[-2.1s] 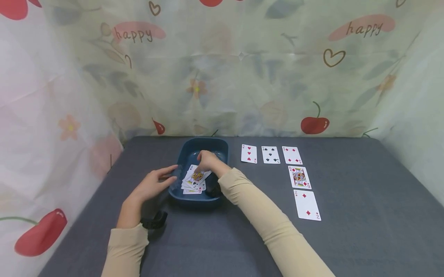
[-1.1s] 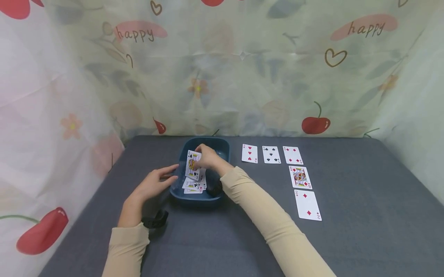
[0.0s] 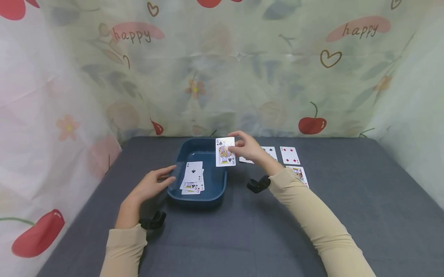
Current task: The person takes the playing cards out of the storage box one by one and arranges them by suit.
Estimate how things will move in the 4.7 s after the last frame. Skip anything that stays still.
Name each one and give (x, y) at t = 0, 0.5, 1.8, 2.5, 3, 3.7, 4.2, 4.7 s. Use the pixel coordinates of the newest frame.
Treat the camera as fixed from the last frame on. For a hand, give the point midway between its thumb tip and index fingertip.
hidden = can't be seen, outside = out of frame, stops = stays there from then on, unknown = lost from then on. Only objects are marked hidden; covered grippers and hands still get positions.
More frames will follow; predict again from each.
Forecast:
queen of spades card: (225, 152) (257, 161) (273, 175) stops
right hand: (228, 142) (260, 151) (275, 166) (248, 158) (206, 152) (194, 158) (194, 164) (195, 167)

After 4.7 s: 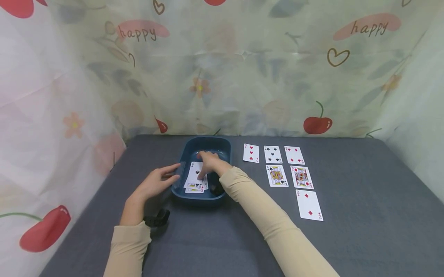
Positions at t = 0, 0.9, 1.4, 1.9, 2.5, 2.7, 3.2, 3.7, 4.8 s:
ace of clubs card: (197, 172) (207, 154) (245, 147) (281, 146) (310, 148) (315, 151) (315, 154) stops
right hand: (199, 166) (208, 144) (245, 140) (282, 142) (313, 145) (317, 148) (317, 152) (317, 149) (213, 145)

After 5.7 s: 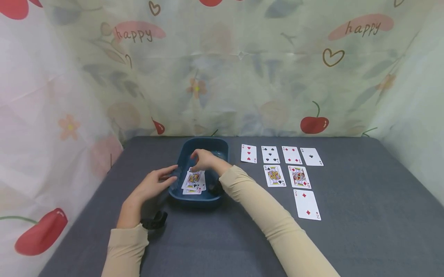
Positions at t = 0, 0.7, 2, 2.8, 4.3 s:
king of clubs card: (194, 178) (194, 178) (202, 159) (252, 158) (323, 177)
right hand: (193, 163) (195, 170) (201, 149) (249, 151) (316, 169)

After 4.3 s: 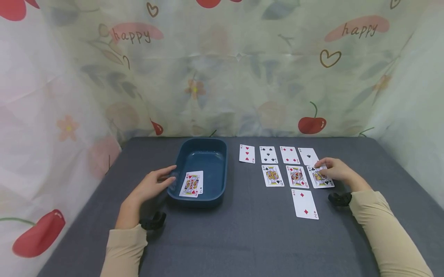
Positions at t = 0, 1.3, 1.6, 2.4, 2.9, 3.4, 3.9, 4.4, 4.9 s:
right hand: (314, 168) (277, 155) (252, 153) (201, 153) (187, 158) (189, 168) (191, 176) (193, 177) (190, 173)

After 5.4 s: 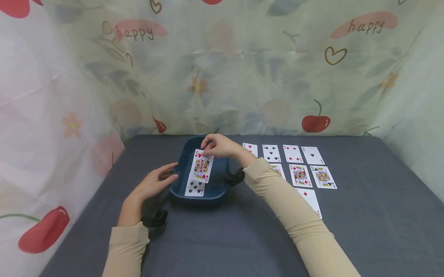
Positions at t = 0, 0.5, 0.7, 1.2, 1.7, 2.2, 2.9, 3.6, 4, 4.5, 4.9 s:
king of hearts card: (201, 166) (239, 151) (249, 154) (256, 169) (255, 171) stops
right hand: (204, 151) (242, 138) (250, 140) (254, 154) (252, 158) (251, 160) (235, 152) (197, 155) (192, 161) (194, 171) (195, 176)

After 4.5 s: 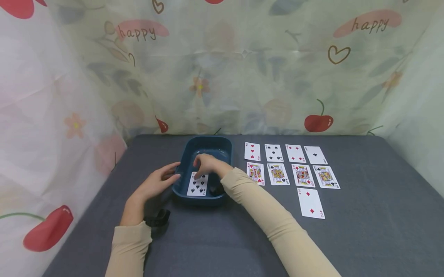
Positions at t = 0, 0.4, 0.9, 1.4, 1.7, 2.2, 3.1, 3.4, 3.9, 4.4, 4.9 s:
eight of spades card: (198, 184) (197, 184) (197, 186) (195, 184) (192, 181) (194, 174) (211, 170) (222, 169) (239, 171) (262, 180) (280, 191)
right hand: (196, 171) (197, 176) (196, 178) (191, 172) (191, 167) (192, 161) (210, 155) (220, 155) (240, 156) (259, 164) (272, 174)

